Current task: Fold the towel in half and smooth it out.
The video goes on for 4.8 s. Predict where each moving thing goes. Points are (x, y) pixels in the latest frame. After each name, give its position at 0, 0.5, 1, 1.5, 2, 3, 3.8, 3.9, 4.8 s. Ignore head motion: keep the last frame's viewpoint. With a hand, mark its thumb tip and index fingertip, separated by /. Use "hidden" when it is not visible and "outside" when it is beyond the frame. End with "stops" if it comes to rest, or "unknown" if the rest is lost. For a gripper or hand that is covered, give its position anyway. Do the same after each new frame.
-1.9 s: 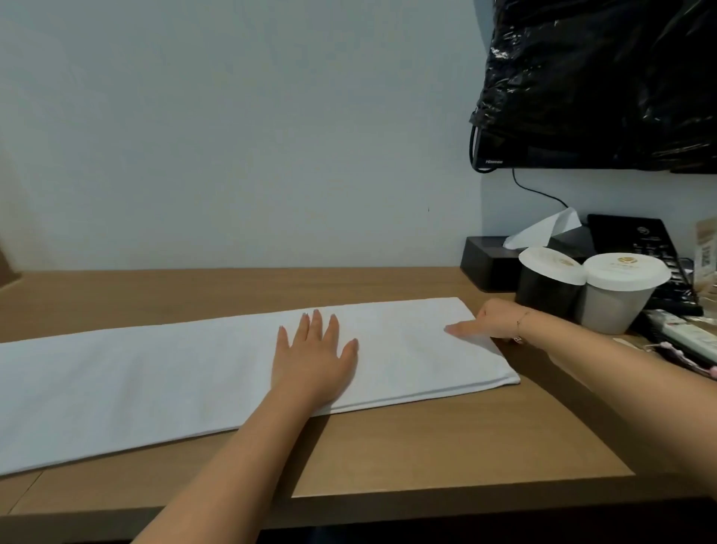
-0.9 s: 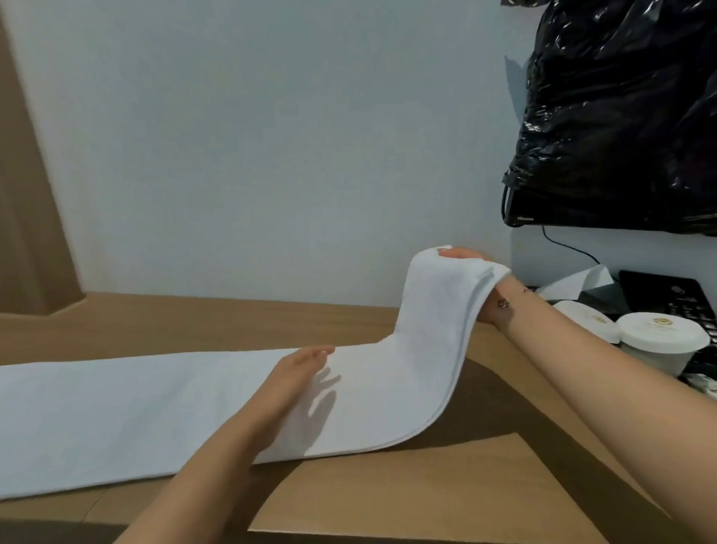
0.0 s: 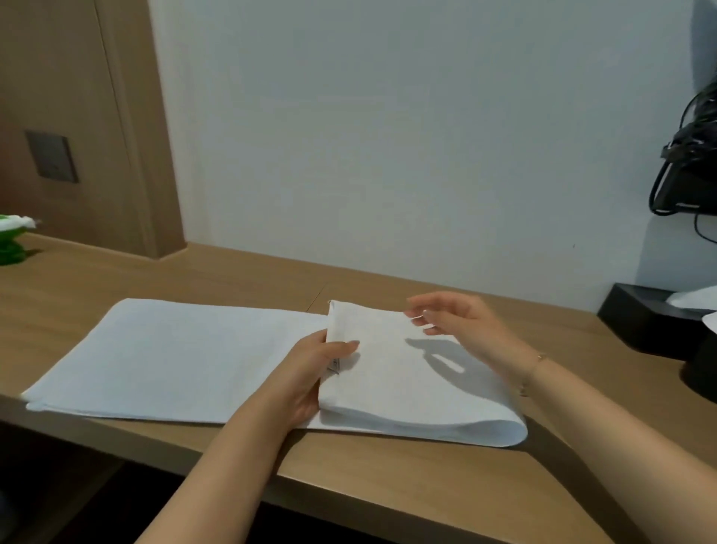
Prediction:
white towel: (364, 376) (400, 370) (429, 343) (353, 307) (320, 348) (336, 357) (338, 368) (338, 368) (344, 374)
left hand: (358, 349)/(366, 341) (396, 348)/(400, 343) (436, 276)/(439, 281) (299, 247)/(302, 253) (208, 333)/(206, 334) (196, 348)/(195, 349) (203, 355)/(194, 345) (208, 356)/(192, 343) (219, 367)/(204, 306)
right hand: (424, 313)/(407, 304) (480, 338)/(466, 328) (510, 340)/(493, 297) (470, 374)/(457, 315) (465, 378)/(431, 337) (468, 367)/(449, 335) (482, 394)/(446, 368) (477, 394)/(447, 372) (471, 386)/(466, 398)

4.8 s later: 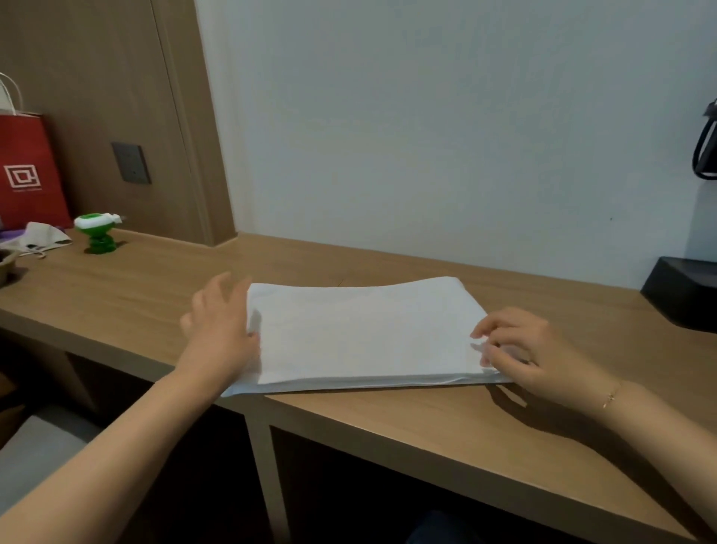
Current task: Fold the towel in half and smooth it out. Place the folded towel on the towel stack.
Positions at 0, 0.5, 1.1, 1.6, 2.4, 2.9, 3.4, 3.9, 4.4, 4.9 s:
white towel: (364, 334) (364, 334) (364, 334) (365, 335) (348, 298) (325, 236) (208, 129) (29, 94) outside hidden
left hand: (260, 326)/(247, 276) (352, 315)/(338, 290) (296, 305)/(253, 289) (261, 287)/(247, 308) (260, 242)/(266, 263) (244, 216)/(245, 221) (85, 124)/(91, 130) outside unknown
right hand: (474, 343)/(473, 357) (399, 311)/(405, 287) (429, 308)/(443, 287) (453, 298)/(467, 314) (422, 259)/(422, 276) (427, 217)/(421, 234) (355, 148)/(349, 157) (197, 76)/(208, 137) outside outside

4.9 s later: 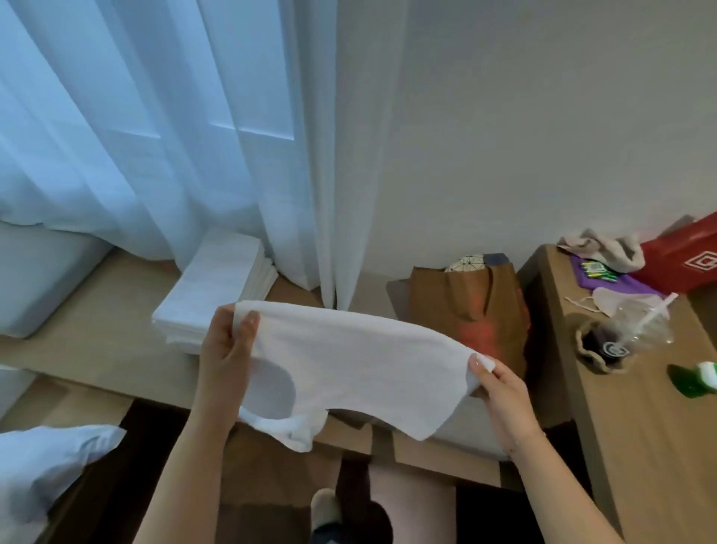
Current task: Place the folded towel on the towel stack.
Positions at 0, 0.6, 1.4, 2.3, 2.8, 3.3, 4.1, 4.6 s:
white towel: (353, 365) (202, 270) (114, 243) (183, 267) (211, 275) (215, 277) (210, 276) (210, 272)
left hand: (254, 309)/(253, 327) (201, 226)/(197, 215) (81, 230)/(119, 243) (168, 221)/(175, 224) (206, 231)/(210, 235) (213, 229)/(212, 230) (172, 296)/(171, 298) (182, 290)/(188, 271)
right hand: (468, 356)/(460, 355) (213, 274)/(216, 241) (85, 192)/(80, 193) (216, 231)/(221, 231) (242, 244)/(249, 244) (244, 241)/(249, 244) (220, 295)/(222, 294) (221, 286)/(237, 274)

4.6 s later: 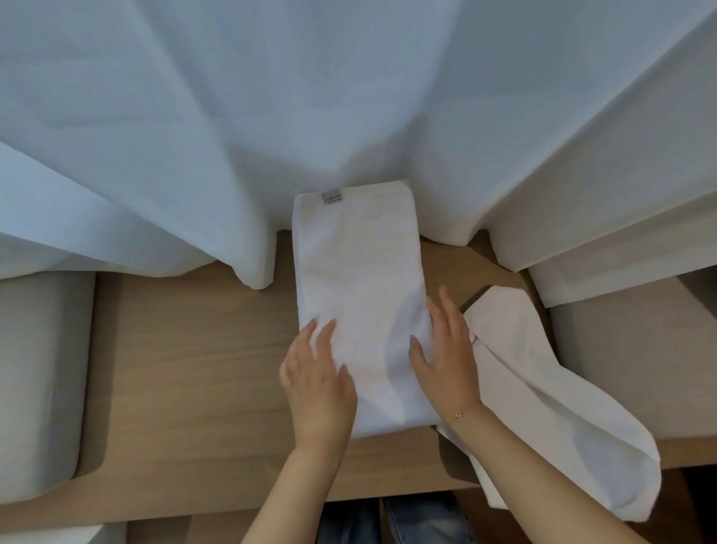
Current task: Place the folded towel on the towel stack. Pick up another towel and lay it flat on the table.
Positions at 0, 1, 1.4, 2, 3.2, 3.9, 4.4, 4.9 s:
white towel: (555, 409) (555, 409) (541, 414) (612, 433) hidden hidden hidden hidden
left hand: (342, 368)/(331, 326) (488, 358)/(476, 320) (508, 365)/(498, 339) (571, 349)/(531, 345) outside unknown
right hand: (413, 334)/(427, 296) (524, 378)/(541, 344) (566, 424)/(562, 393) (589, 427)/(561, 408) unknown

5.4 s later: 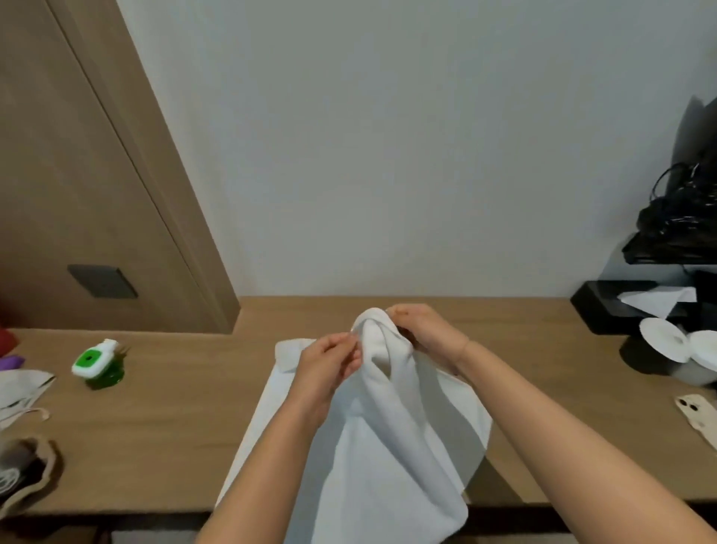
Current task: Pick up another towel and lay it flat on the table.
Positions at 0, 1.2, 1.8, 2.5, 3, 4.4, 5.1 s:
white towel: (370, 443) (394, 378) (390, 400) (412, 401) (416, 386) stops
left hand: (356, 336)/(360, 343) (370, 297)/(356, 286) (391, 358)/(375, 343) (417, 360)/(393, 342) (414, 358)/(394, 339) (341, 378)/(325, 365) (306, 335)/(295, 325)
right hand: (386, 320)/(387, 330) (412, 304)/(422, 313) (459, 329)/(461, 349) (525, 341)/(528, 344) (504, 340)/(515, 319) (368, 348)/(364, 326) (342, 348)/(340, 327)

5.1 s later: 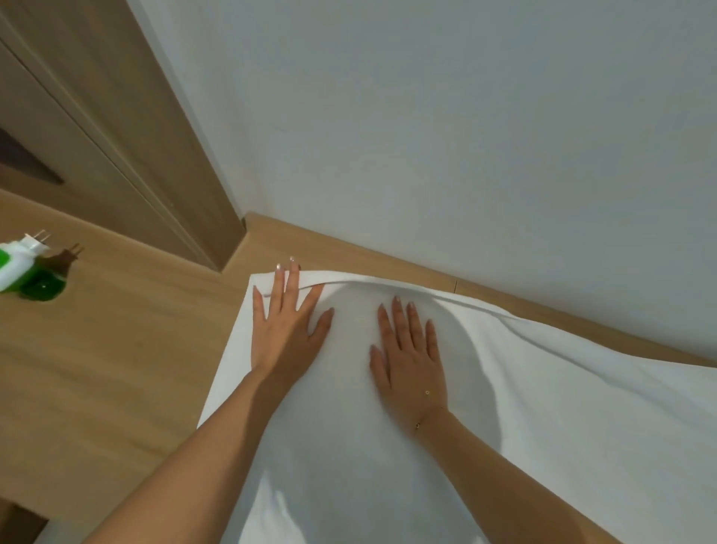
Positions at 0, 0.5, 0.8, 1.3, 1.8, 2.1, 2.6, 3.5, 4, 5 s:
white towel: (493, 437) (493, 437) (493, 437) (493, 437) (493, 437) (434, 443) (433, 459) (428, 445) stops
left hand: (327, 310)/(317, 283) (308, 404)/(306, 365) (277, 484)/(277, 428) (311, 502)/(317, 449) outside outside outside outside/(638, 490) (618, 477)/(611, 429) (627, 388)/(628, 371)
right hand: (377, 349)/(385, 311) (372, 359)/(384, 316) (346, 461)/(361, 413) (415, 521)/(420, 466) outside outside outside outside outside outside

